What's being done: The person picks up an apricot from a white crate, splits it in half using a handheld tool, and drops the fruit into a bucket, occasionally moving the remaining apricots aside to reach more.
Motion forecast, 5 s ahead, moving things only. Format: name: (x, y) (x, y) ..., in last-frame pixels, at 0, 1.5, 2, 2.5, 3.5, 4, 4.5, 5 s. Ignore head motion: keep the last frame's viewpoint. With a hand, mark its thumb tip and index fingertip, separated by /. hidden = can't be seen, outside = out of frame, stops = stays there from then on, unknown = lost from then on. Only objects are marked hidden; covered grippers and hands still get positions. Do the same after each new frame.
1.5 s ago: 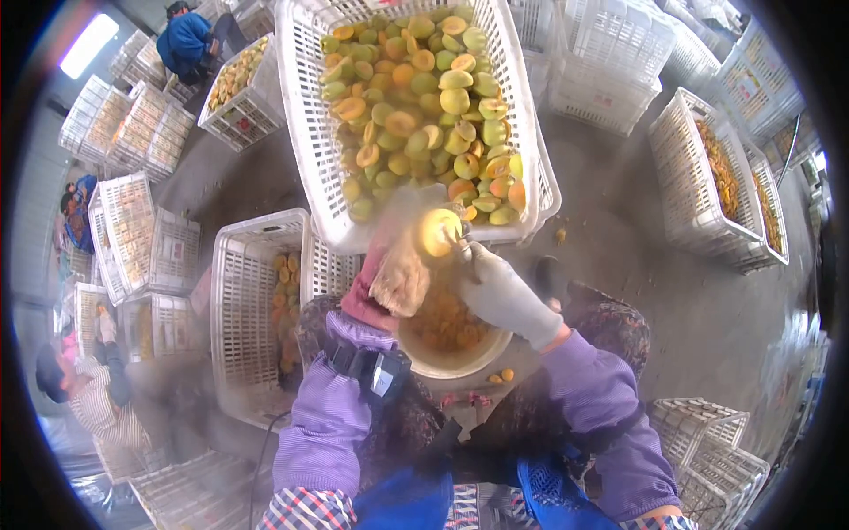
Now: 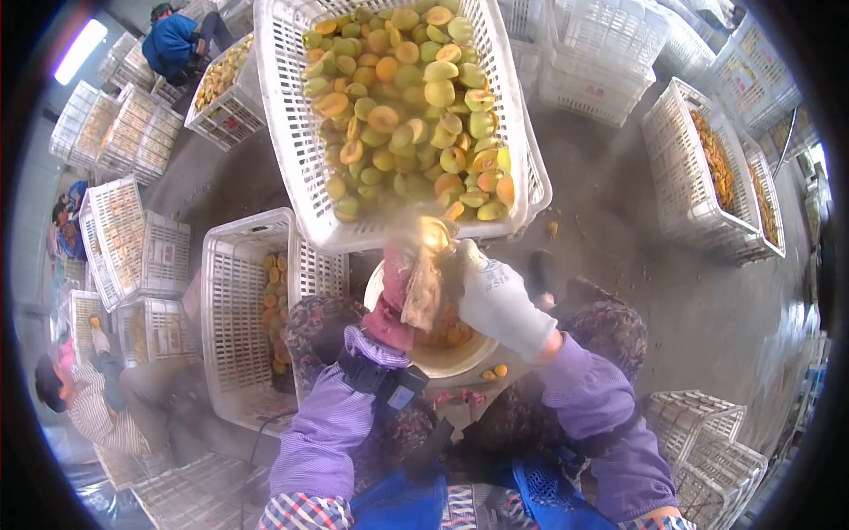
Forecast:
metal pitting tool: (454, 248) (451, 318) (457, 296) (465, 279) (433, 250) (432, 262) (438, 278) (439, 281)
yellow-green apricot half: hidden hidden hidden hidden (408, 246) (411, 244) (423, 253) (429, 263)
left hand: (428, 251)/(429, 232) (246, 276)/(229, 259) (380, 192)/(367, 194) (383, 198)/(371, 182) (418, 252)/(418, 236) (419, 238)/(402, 202) (418, 225)/(421, 199) (438, 239)/(427, 202)
right hand: (457, 284)/(458, 249) (465, 326)/(472, 314) (467, 302)/(482, 298) (482, 295)/(489, 284) (447, 286)/(445, 252) (435, 298)/(436, 266) (439, 301)/(440, 298) (430, 312)/(433, 323)

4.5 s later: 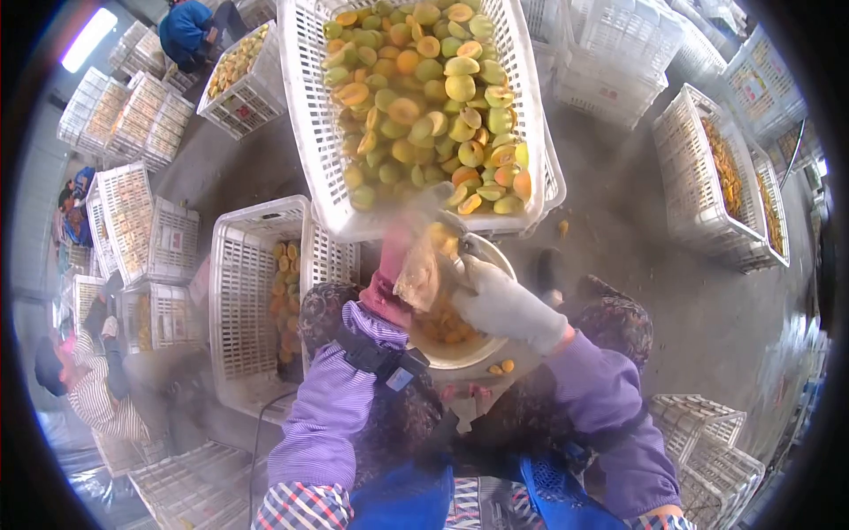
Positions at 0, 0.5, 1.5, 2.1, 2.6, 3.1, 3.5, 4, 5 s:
metal pitting tool: (458, 266) (460, 268) (456, 301) (463, 305) (476, 285) (460, 250) (457, 237) (462, 247) (457, 267)
yellow-green apricot half: (443, 241) (450, 251) (355, 215) hidden hidden hidden hidden hidden hidden
left hand: (441, 213)/(442, 189) (461, 227)/(449, 191) (326, 179)/(358, 165) (380, 209)/(378, 195) (381, 199)/(384, 176) (426, 269)/(424, 233) (434, 263)/(437, 235) (446, 248)/(439, 217) (441, 251)/(437, 229)
right hand: (458, 290)/(458, 286) (451, 299)/(452, 310) (463, 320)/(466, 313) (480, 316)/(486, 306) (495, 303)/(499, 289) (468, 283)/(473, 243) (472, 281)/(473, 245) (465, 286)/(464, 251) (457, 299)/(450, 271)

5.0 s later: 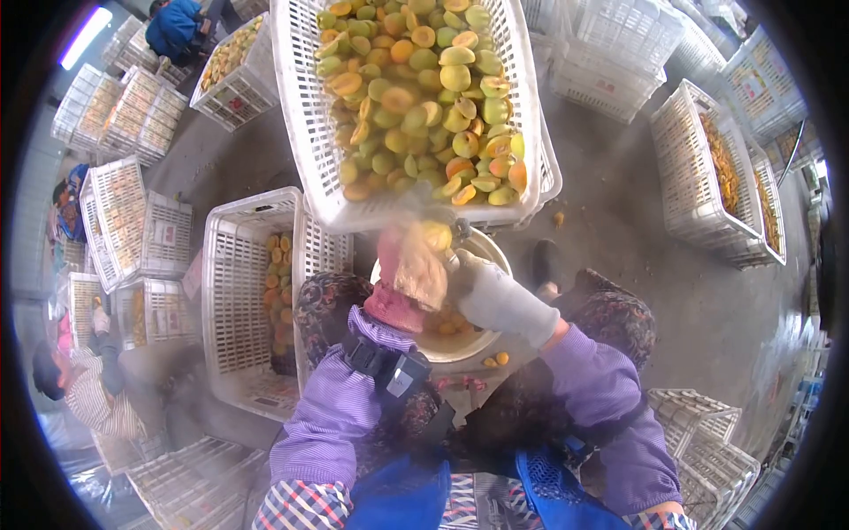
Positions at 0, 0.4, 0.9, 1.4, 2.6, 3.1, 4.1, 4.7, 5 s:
metal pitting tool: (451, 258) (450, 271) (449, 283) (454, 297) (459, 238) (468, 236) (439, 278) (452, 306) (461, 290)
yellow-green apricot half: (434, 236) (438, 247) (346, 236) hidden hidden hidden hidden hidden hidden
orange apricot half: hidden hidden hidden hidden (429, 207) (432, 218) (442, 255) hidden hidden
left hand: (435, 243)/(431, 220) (446, 237)/(454, 212) (320, 205)/(337, 179) (347, 209)/(362, 190) (409, 221)/(417, 196) (414, 218)/(419, 196) (445, 257)/(438, 220) (284, 224)/(270, 198) (366, 188)/(370, 171)
right hand: (451, 292)/(444, 263) (453, 308)/(458, 313) (456, 314)/(463, 298) (466, 311)/(477, 302) (467, 272)/(470, 242) (482, 268)/(482, 240) (440, 312)/(441, 314) (474, 310)/(472, 296) (486, 305)/(489, 295)

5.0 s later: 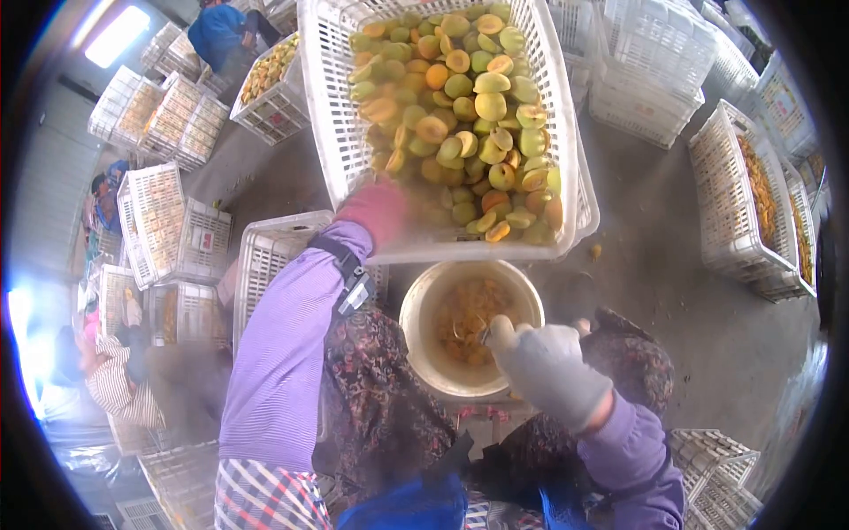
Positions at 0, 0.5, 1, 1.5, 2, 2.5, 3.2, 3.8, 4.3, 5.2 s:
metal pitting tool: (486, 334) (497, 296) (477, 292) (471, 292) (476, 306) (466, 308) (476, 350) (496, 300) (488, 281) (474, 288)
yellow-orange apricot half: hidden (405, 202) (449, 271) (451, 265) (461, 274) (453, 277) hidden hidden hidden hidden
yellow-green apricot half: hidden hidden hidden hidden hidden hidden hidden hidden (457, 249) (454, 275)
left hand: (399, 219)/(404, 201) (424, 211)/(435, 203) (418, 278)/(443, 263) (477, 275)/(453, 242) (447, 253)/(463, 247) (443, 260)/(469, 261) (282, 278)/(274, 267) (434, 132)/(435, 108) (417, 244)/(440, 227) (443, 253)/(466, 253)
right hand: (509, 351)/(513, 341) (512, 330)/(518, 312) (478, 323)/(491, 295) (470, 327)/(476, 285) (472, 336)/(472, 322) (461, 339)/(464, 336) (491, 360)/(494, 346) (510, 319)/(520, 308) (489, 308)/(503, 278) (475, 321)/(483, 290)

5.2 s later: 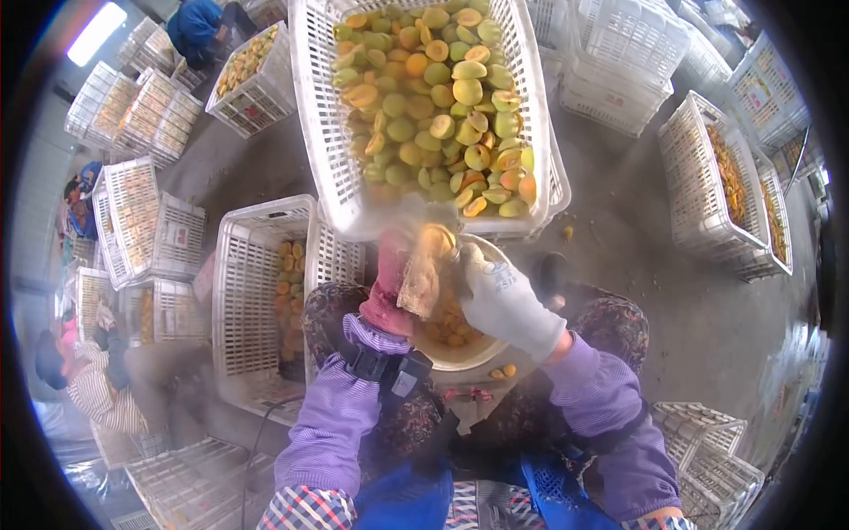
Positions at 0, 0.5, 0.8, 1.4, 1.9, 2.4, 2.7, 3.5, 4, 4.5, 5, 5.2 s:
metal pitting tool: (458, 253) (460, 271) (461, 275) (466, 310) (461, 281) (471, 216) (429, 251) (409, 257) (392, 273) (388, 294) (475, 306) (467, 292)
yellow-green apricot half: (439, 240) (439, 244) (444, 244) (290, 253) hidden hidden hidden hidden hidden hidden hidden hidden
green apricot half: hidden hidden hidden hidden hidden (383, 183) (396, 232) (377, 251) (360, 252) (370, 272) hidden hidden
left hand: (430, 217)/(450, 220) (419, 221)/(445, 235) (438, 217)/(465, 239) (276, 238)/(291, 238) (385, 146)/(367, 138) (367, 182)/(380, 160) (391, 245)/(395, 209) (365, 232)/(376, 217) (328, 222)/(363, 209) (354, 244)/(384, 235) (269, 245)/(256, 233) (352, 189)/(335, 166)
right hand: (460, 285)/(466, 256) (454, 292)/(462, 291) (457, 297)/(463, 309) (473, 328)/(482, 312) (473, 294)/(475, 276) (470, 256)/(480, 230) (435, 283)/(440, 251) (422, 291)/(418, 253) (397, 307)/(394, 305) (392, 325)/(399, 333) (485, 324)/(491, 303) (478, 312)/(488, 300)

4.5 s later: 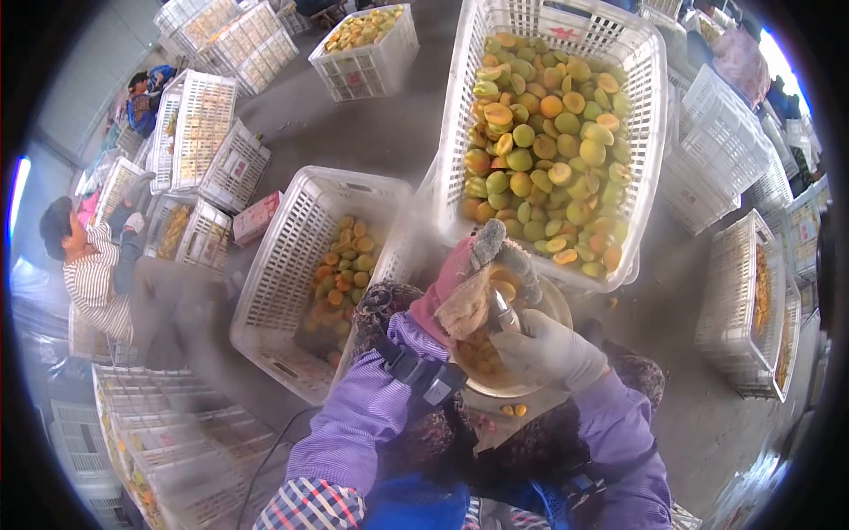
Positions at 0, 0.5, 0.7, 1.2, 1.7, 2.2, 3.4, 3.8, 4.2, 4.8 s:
metal pitting tool: (503, 311) (542, 343) (548, 330) (560, 324) (584, 302) (560, 287) (546, 285) (538, 291) (528, 297) (531, 305)
orange apricot half: hidden hidden hidden hidden hidden (540, 268) (518, 268) (520, 274) (515, 270) (527, 277)
left hand: (503, 258)/(521, 259) (381, 219)/(366, 201) (489, 201)/(475, 172) (490, 175)/(485, 164) (509, 190)/(517, 169) (527, 285)/(529, 251) (504, 289)/(516, 265) (502, 292)/(510, 266) (499, 263)/(513, 253) (521, 240)/(539, 250)
right hand: (499, 341)/(498, 349) (546, 362)/(555, 345) (551, 350)/(563, 342) (568, 338)/(578, 333) (581, 320)/(593, 315) (557, 318)/(568, 294) (544, 314)/(555, 293) (538, 327)/(547, 294) (523, 323)/(530, 302) (528, 332)/(525, 326)

